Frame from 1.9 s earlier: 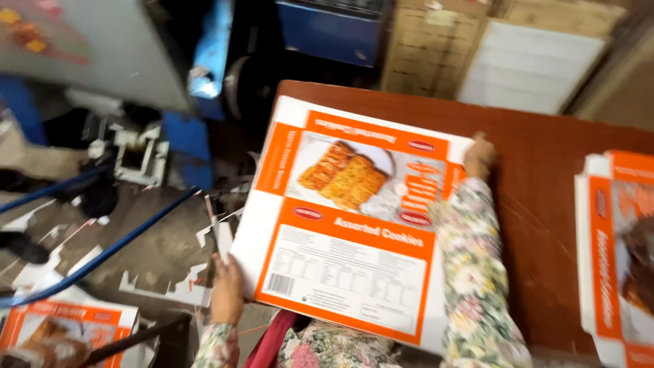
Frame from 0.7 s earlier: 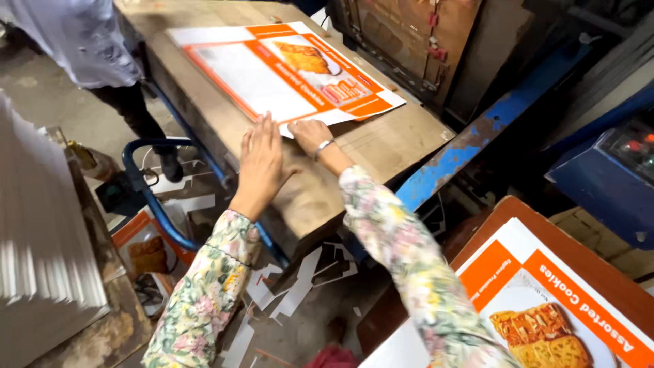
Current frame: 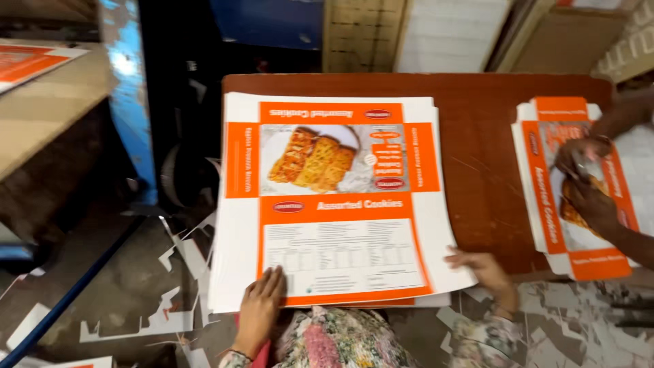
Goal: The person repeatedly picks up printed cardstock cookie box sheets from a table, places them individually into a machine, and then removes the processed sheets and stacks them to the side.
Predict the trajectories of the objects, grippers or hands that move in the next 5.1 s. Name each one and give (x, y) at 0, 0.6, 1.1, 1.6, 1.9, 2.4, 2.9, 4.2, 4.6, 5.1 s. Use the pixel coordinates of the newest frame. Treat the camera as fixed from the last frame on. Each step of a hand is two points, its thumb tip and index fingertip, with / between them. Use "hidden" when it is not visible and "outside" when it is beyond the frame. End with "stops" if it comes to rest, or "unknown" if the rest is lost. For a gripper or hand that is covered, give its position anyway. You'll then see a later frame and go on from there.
printed cookie box sheet: (335, 202) (343, 194) (311, 187) (196, 181) (196, 181) hidden hidden hidden hidden hidden
printed cookie box sheet: (31, 63) hidden hidden outside outside (334, 198) (334, 200) (162, 201) (162, 201) hidden
printed cookie box sheet: hidden hidden hidden hidden outside hidden hidden outside (181, 196) (325, 199)
left hand: (272, 295)/(278, 269) (227, 306)/(212, 263) (231, 297)/(215, 252) outside outside (256, 304)/(260, 276) (228, 311)/(210, 269) outside (51, 349)/(51, 324) (246, 321)/(234, 266)
right hand: (463, 260)/(452, 261) (430, 100)/(429, 97) (366, 105)/(366, 87) outside (48, 172)/(29, 176) (465, 270)/(456, 262) (421, 180)/(444, 167) outside (399, 180)/(375, 165) (451, 214)/(446, 208)

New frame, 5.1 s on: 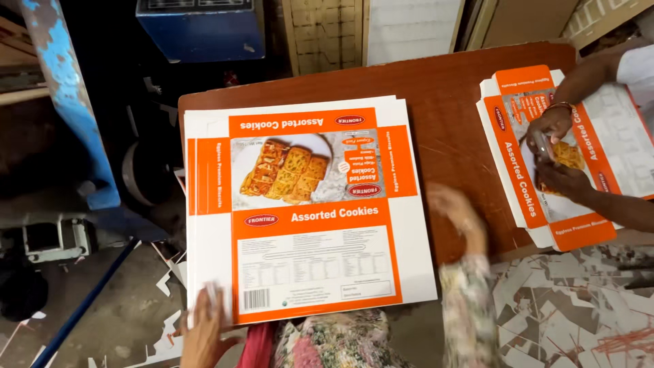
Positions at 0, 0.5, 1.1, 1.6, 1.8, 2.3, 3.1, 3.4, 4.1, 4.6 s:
printed cookie box sheet: (307, 210) (295, 213) (322, 213) (322, 213) (322, 213) hidden hidden hidden hidden hidden
printed cookie box sheet: hidden hidden hidden outside outside (287, 222) (255, 240) (214, 231) (84, 230) (84, 230)
printed cookie box sheet: hidden hidden hidden hidden outside hidden hidden hidden outside (256, 225)
left hand: (237, 339)/(220, 285) (214, 336)/(181, 292) (145, 310)/(118, 273) outside (17, 330)/outside (238, 332)/(227, 283) (182, 325)/(167, 296) (186, 328)/(177, 289) outside (140, 348)/(142, 321)
right hand: (434, 211)/(428, 206) (382, 123)/(386, 109) (258, 81)/(253, 76) outside outside (417, 264)/(408, 263) (366, 130)/(371, 117) (281, 123)/(277, 109) outside (422, 278)/(409, 267)

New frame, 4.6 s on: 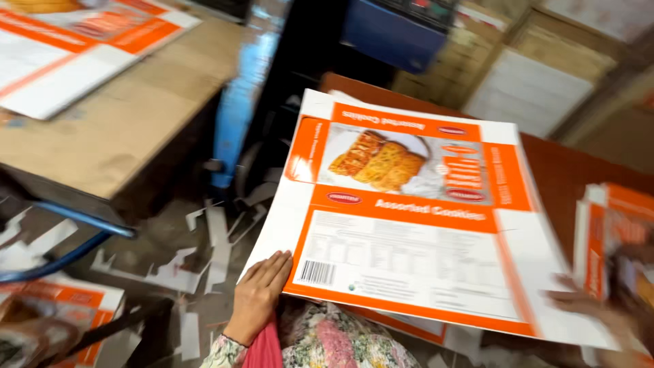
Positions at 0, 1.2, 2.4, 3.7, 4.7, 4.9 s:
printed cookie box sheet: (409, 210) (377, 204) (413, 302) hidden hidden hidden
printed cookie box sheet: (66, 41) hidden (359, 178) (376, 198) (317, 221) (317, 221)
printed cookie box sheet: hidden hidden outside hidden (130, 120) (352, 170)
left hand: (273, 281)/(284, 258) (267, 295)/(258, 248) (231, 275)/(239, 249) (267, 287)/(255, 247) (105, 244)/(96, 216) (237, 266)/(246, 245)
right hand: (561, 310)/(545, 296) (418, 145)/(428, 125) (550, 270)/(531, 257) (420, 141)/(427, 117) (369, 137)/(339, 138) (536, 247)/(516, 241)

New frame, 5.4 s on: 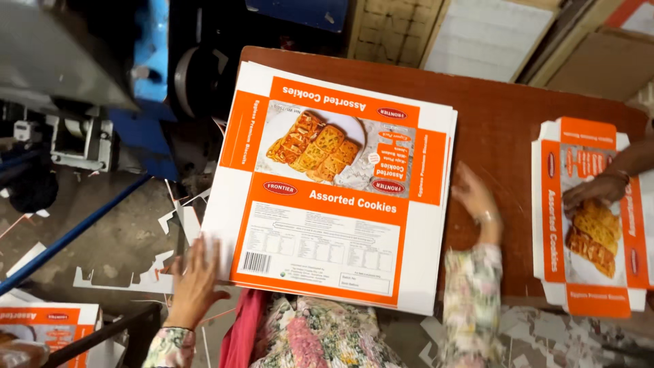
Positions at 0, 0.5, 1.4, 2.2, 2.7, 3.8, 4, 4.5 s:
printed cookie box sheet: (332, 192) (313, 188) (184, 136) hidden hidden hidden hidden hidden
printed cookie box sheet: hidden hidden outside (306, 189) (307, 176) (97, 136) stops
printed cookie box sheet: hidden hidden hidden hidden hidden outside outside (262, 183)
left hand: (228, 296)/(217, 238) (200, 261)/(188, 239) (23, 215)/outside (230, 269)/(232, 242) (195, 277)/(174, 240) (88, 269)/(62, 254) (44, 269)/outside (172, 267)/(177, 247)
right hand: (450, 188)/(460, 167) (426, 117)/(437, 103) outside (422, 266)/(416, 260) (415, 93)/(418, 81) outside outside (439, 269)/(425, 251)

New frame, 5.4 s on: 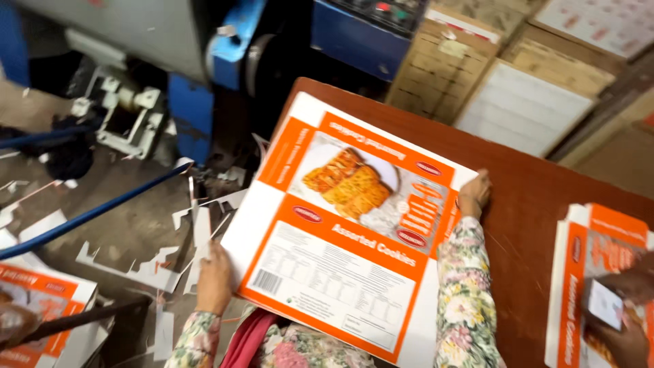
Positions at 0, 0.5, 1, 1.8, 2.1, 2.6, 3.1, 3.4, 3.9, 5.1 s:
printed cookie box sheet: (353, 227) (276, 173) (276, 173) hidden hidden hidden hidden hidden hidden hidden
printed cookie box sheet: hidden hidden outside (358, 226) (353, 229) (335, 219) (247, 165) (247, 165) (247, 165) hidden
printed cookie box sheet: hidden hidden hidden hidden hidden hidden hidden outside (248, 173) (323, 195)
left hand: (218, 275)/(215, 244) (160, 213)/(149, 180) (75, 219)/(37, 200) (248, 294)/(263, 259) (224, 288)/(223, 241) (220, 275)/(220, 239) (129, 199)/(108, 171) (57, 208)/(4, 181) (141, 255)/(146, 234) (213, 255)/(213, 220)
right hand: (477, 178)/(494, 167) (333, 41)/(334, 40) (49, 83)/(45, 81) (460, 329)/(450, 317) (498, 197)/(500, 187) (442, 171)/(463, 152) (205, 1)/outside (51, 71)/(36, 70) (437, 302)/(427, 264) (396, 164)/(420, 133)

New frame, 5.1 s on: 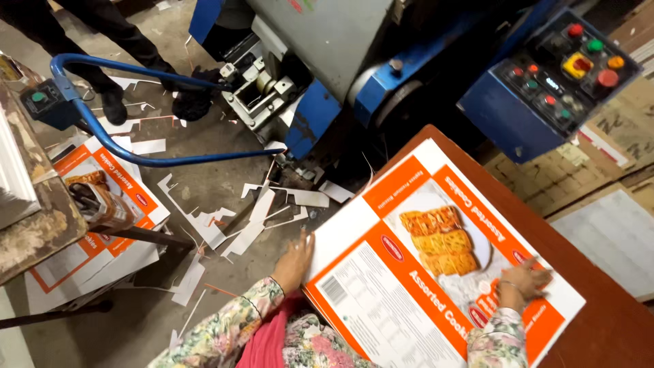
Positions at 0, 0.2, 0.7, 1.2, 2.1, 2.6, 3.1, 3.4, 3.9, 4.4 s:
printed cookie box sheet: (429, 266) (410, 226) (410, 226) (410, 226) hidden hidden hidden hidden hidden hidden
printed cookie box sheet: hidden hidden outside (385, 196) (437, 285) (418, 221) (418, 221) (418, 221) hidden hidden
printed cookie box sheet: hidden hidden hidden (220, 4) hidden hidden outside outside (438, 274) (468, 299)
left hand: (297, 261)/(312, 231) (281, 250)/(300, 216) (240, 154)/(229, 127) (255, 220)/(271, 206) (299, 257)/(311, 231) (292, 235)/(303, 214) (251, 63)/(223, 18) (209, 117)/(189, 66) (317, 280)/(334, 268) (294, 264)/(314, 222)
right hand: (502, 264)/(545, 249) (469, 174)/(467, 168) (268, 41)/(257, 29) (571, 346)/(559, 319) (574, 302)/(599, 297) (482, 198)/(486, 183) (282, 19)/(278, 13) (317, 97)/(301, 89) outside (580, 303)/(612, 294)

